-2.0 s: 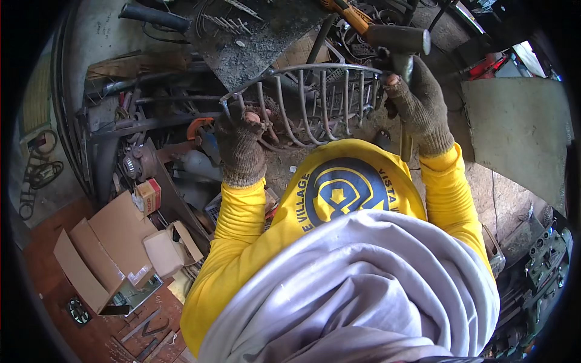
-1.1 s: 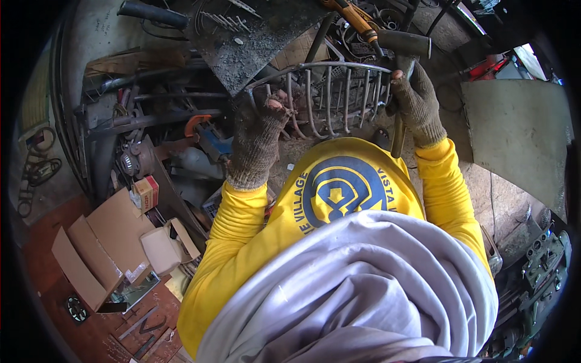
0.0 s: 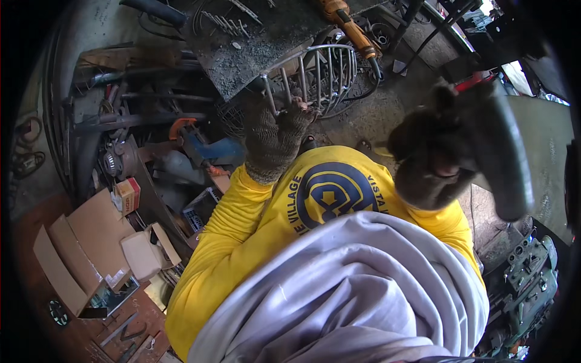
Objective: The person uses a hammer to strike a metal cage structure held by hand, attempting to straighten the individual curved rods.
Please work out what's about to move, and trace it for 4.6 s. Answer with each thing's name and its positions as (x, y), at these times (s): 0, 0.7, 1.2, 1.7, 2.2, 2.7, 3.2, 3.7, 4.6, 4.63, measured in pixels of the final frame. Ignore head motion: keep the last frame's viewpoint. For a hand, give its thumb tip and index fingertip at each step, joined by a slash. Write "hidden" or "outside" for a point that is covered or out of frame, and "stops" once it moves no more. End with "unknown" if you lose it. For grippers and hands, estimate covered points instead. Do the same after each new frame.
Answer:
curved metal rod cage: (310, 80) (305, 88) (312, 100) (318, 98) (313, 97) (316, 99) (323, 103) (324, 111) (335, 109) (334, 106)
steel hammer with cylindrical head: (472, 147) (372, 112) (409, 94) (411, 80) (402, 75) (407, 81) (394, 96) (392, 96) (393, 82) (393, 81)
left hand: (303, 110)/(295, 101) (288, 119)/(280, 112) (280, 120)/(268, 108) (277, 113)/(267, 100) (273, 98)/(272, 93) (294, 119)/(285, 110) (303, 127)/(300, 119) (305, 135)/(304, 124) (303, 113)/(295, 105) (295, 112)/(289, 104)
right hand: (375, 127)/(383, 90) (354, 126)/(355, 90) (399, 99)/(396, 89) (404, 81)/(401, 69) (397, 76)/(391, 66) (399, 85)/(400, 72) (376, 107)/(384, 88) (378, 108)/(382, 89) (378, 82)/(376, 73) (378, 81)/(377, 73)

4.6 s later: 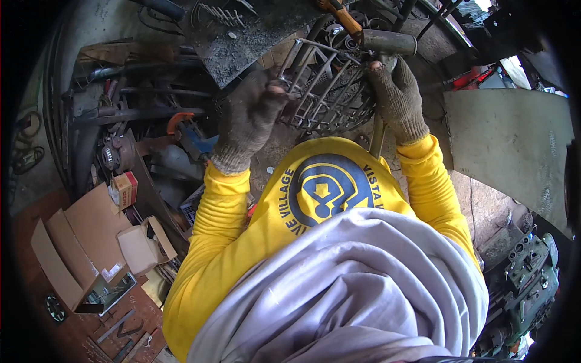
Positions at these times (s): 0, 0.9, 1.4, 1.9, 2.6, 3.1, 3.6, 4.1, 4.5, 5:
curved metal rod cage: (327, 87) (297, 92) (286, 89) (282, 93) (271, 94) (267, 99) (281, 98) (278, 87) (283, 88) (305, 84)
steel hammer with cylindrical head: (387, 64) (384, 87) (458, 118) (380, 82) (385, 86) (388, 87) (392, 81) (358, 84) (384, 71) (397, 87)
left hand: (287, 91)/(281, 85) (270, 73)/(264, 68) (271, 78)/(263, 70) (262, 84)/(252, 75) (245, 84)/(232, 80) (240, 93)/(230, 89) (227, 88)/(224, 90) (236, 73)/(224, 74) (220, 73)/(224, 85) (254, 90)/(244, 82)
right hand: (371, 62)/(370, 57) (365, 103)/(367, 78) (361, 111)/(369, 88) (368, 101)/(372, 87) (370, 107)/(369, 87) (369, 103)/(365, 86) (379, 96)/(375, 76) (347, 102)/(350, 77) (380, 80)/(374, 64) (376, 99)/(380, 67)

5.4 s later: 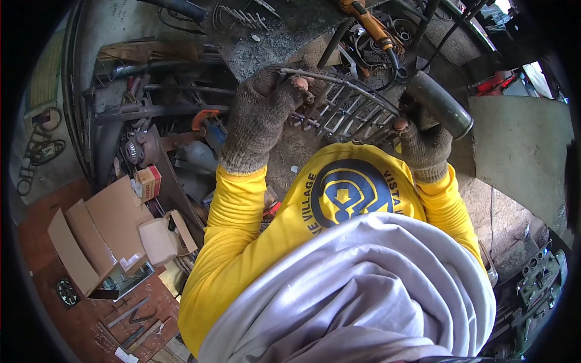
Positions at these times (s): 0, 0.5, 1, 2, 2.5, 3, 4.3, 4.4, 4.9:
curved metal rod cage: (345, 107) (347, 107) (346, 97) (349, 115) (346, 119) (349, 113) (347, 109) (347, 111) (337, 103)
steel hammer with cylindrical head: (428, 114) (425, 115) (425, 81) (412, 79) (407, 77) (414, 106) (432, 84) (431, 86) (412, 134)
left hand: (302, 81)/(304, 74) (297, 79)/(302, 75) (320, 112)/(311, 103) (333, 120)/(339, 106) (334, 125)/(337, 106) (332, 112)/(329, 104) (362, 148)/(355, 131) (365, 149)/(359, 132) (363, 139)/(355, 123)
right hand: (397, 122)/(415, 84) (397, 118)/(415, 84) (405, 85)/(411, 62) (394, 83)/(399, 61) (389, 81)/(393, 59) (395, 100)/(396, 70) (413, 77)/(420, 56) (412, 79)/(420, 60) (401, 138)/(395, 105)

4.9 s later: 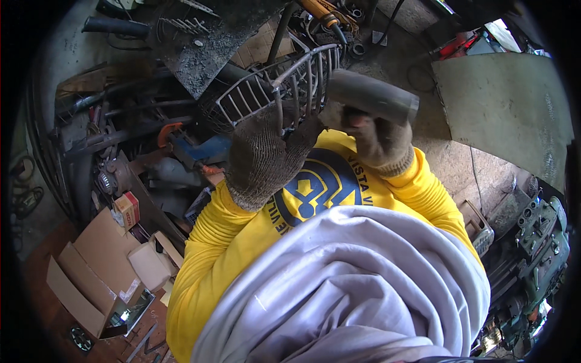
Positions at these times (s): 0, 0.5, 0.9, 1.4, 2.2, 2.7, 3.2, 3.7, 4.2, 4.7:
curved metal rod cage: (281, 91) (258, 85) (276, 75) (278, 78) (280, 64) (287, 59) (263, 56) (278, 66) (306, 85) (299, 48)
steel hammer with cylindrical head: (368, 107) (412, 85) (378, 77) (387, 67) (380, 52) (391, 43) (403, 30) (393, 40) (394, 22) (399, 3)
left hand: (317, 124)/(305, 108) (287, 105)/(275, 99) (282, 110)/(272, 97) (257, 111)/(249, 98) (206, 118)/(207, 90) (202, 104)/(218, 77) (204, 85)/(228, 59) (227, 89)/(257, 67) (272, 123)/(257, 82) (282, 113)/(271, 95)
right hand: (355, 114)/(343, 79) (369, 94)/(365, 59) (364, 82)/(355, 63) (378, 65)/(374, 66) (380, 47)/(364, 41) (373, 50)/(377, 32) (399, 22)/(380, 12) (390, 31)/(376, 27) (373, 20)/(366, 13) outside

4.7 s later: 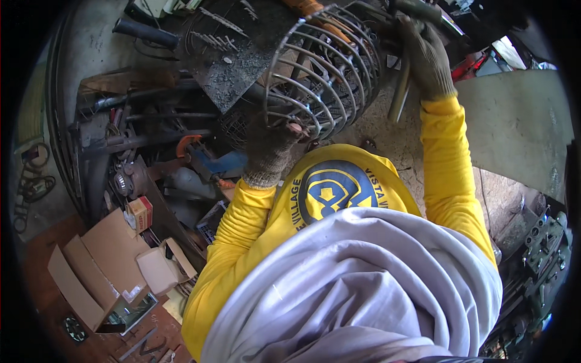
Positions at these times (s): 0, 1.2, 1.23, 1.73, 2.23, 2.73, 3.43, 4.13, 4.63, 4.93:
curved metal rod cage: (323, 73) (313, 92) (309, 88) (254, 87) (241, 108) (249, 98) (255, 89) (220, 115) (224, 111) (219, 118)
steel hammer with cylindrical head: (411, 33) (393, 25) (399, 26) (376, 83) (361, 107) (342, 73) (332, 55) (309, 92) (309, 93) (292, 97)
left hand: (307, 131)/(297, 114) (271, 91)/(297, 64) (253, 94)/(282, 60) (200, 108)/(209, 78) (201, 127)/(202, 101) (208, 141)/(207, 102) (206, 135)/(212, 105) (181, 141)/(181, 132) (187, 140)/(182, 131) (186, 142)/(182, 133)
right hand: (403, 21)/(388, 23) (369, 22)/(373, 12) (376, 27)/(379, 18) (366, 81)/(361, 80) (348, 113)/(347, 107) (335, 55)/(326, 63) (322, 31)/(307, 27) (307, 98)/(296, 81) (301, 112)/(305, 86) (292, 115)/(292, 88)

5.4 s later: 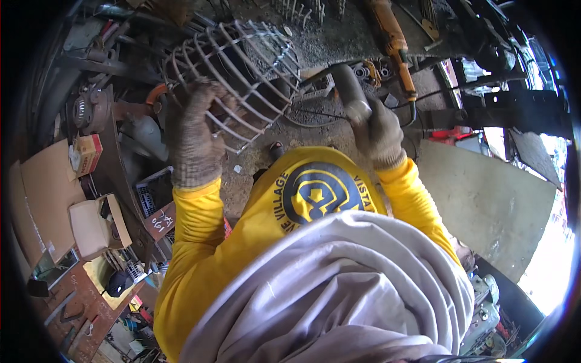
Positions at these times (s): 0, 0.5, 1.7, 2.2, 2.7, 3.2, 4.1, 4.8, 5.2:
curved metal rod cage: (234, 82) (242, 83) (238, 82) (212, 75) (246, 80) (271, 73) (281, 62) (274, 60) (289, 61)
steel hammer with cylindrical head: (358, 103) (346, 114) (337, 98) (358, 117) (387, 59) (347, 58) (349, 120) (345, 124) (344, 123)
left hand: (200, 92)/(196, 80) (187, 94)/(186, 81) (191, 80)/(192, 71) (171, 72)/(166, 59) (172, 71)/(176, 64) (240, 30)/(241, 27) (265, 10)/(262, 5) outside/(254, 1) outside
right hand: (346, 124)/(356, 103) (336, 125)/(343, 101) (337, 114)/(344, 95) (348, 127)/(355, 102) (366, 63)/(357, 60) (340, 58)/(329, 69) (343, 139)/(342, 121) (343, 142)/(344, 120) (344, 142)/(350, 113)

